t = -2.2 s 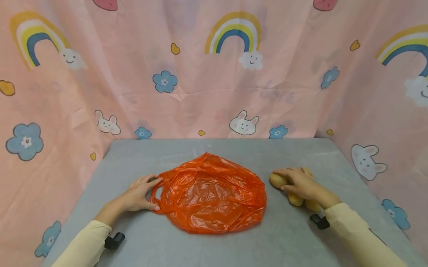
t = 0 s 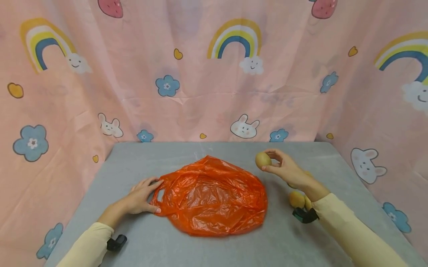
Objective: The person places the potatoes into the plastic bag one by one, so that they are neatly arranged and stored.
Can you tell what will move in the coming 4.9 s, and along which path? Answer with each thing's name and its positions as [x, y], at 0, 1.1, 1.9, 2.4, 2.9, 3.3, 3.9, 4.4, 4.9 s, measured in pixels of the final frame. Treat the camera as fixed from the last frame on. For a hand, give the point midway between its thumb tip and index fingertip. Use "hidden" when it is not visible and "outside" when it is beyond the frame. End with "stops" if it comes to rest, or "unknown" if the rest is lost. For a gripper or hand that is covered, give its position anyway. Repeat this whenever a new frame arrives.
yellow potato: [263, 160] [218, 160] [194, 174] [190, 179] [186, 185] [186, 189] [183, 192] stops
right hand: [267, 159] [220, 160] [198, 172] [192, 179] [189, 183] [188, 188] [190, 186] [198, 181] [208, 175]

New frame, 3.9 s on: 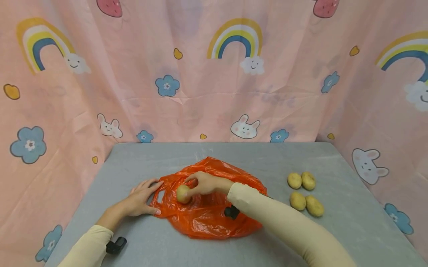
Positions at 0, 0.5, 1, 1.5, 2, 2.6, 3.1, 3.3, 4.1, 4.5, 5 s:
right hand: [190, 188] [198, 182] [209, 176] [222, 170] [241, 165] [263, 162] [282, 164] [286, 167] [296, 178] stops

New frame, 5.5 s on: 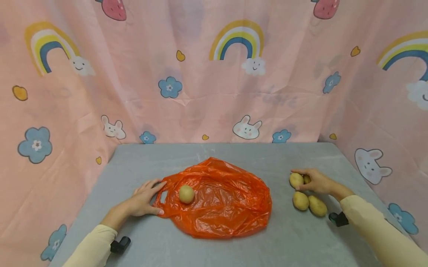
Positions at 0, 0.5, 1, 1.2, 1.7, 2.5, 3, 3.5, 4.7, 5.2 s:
yellow potato: [296, 180] [296, 180] [296, 172] [293, 169] [281, 168] [266, 173] [258, 175] [244, 179] [217, 189] [211, 194]
right hand: [297, 179] [297, 178] [297, 170] [295, 167] [283, 166] [268, 172] [260, 175] [247, 179] [221, 188] [215, 193]

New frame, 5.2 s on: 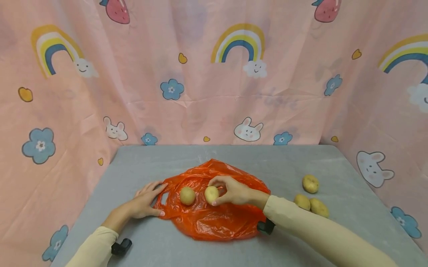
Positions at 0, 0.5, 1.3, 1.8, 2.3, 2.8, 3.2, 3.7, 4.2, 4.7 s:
yellow potato: [212, 195] [205, 194] [202, 197] stops
right hand: [215, 195] [209, 195] [205, 197] [205, 197] [205, 196] [205, 196] [205, 196] [204, 196] [206, 187] [212, 177]

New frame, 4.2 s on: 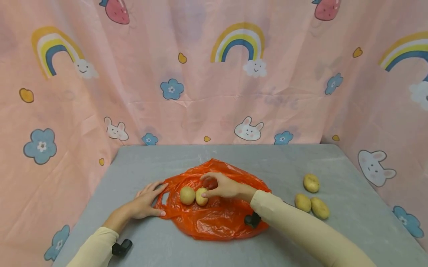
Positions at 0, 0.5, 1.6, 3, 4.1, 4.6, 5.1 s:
right hand: [207, 186] [212, 177] [241, 158] [288, 158] [313, 161] [317, 166] [318, 174]

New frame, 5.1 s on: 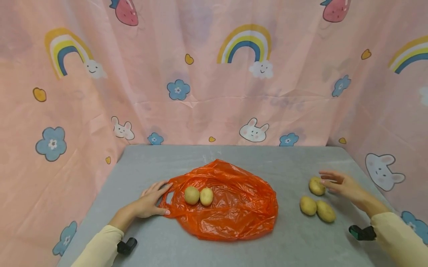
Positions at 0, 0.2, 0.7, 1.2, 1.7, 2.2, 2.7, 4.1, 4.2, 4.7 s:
yellow potato: [317, 186] [317, 186] [316, 185] [316, 185] [316, 184] [315, 184] [315, 182] [291, 175] [289, 176] [280, 179]
right hand: [323, 177] [323, 180] [321, 181] [320, 181] [319, 181] [319, 181] [318, 178] [294, 173] [292, 174] [283, 177]

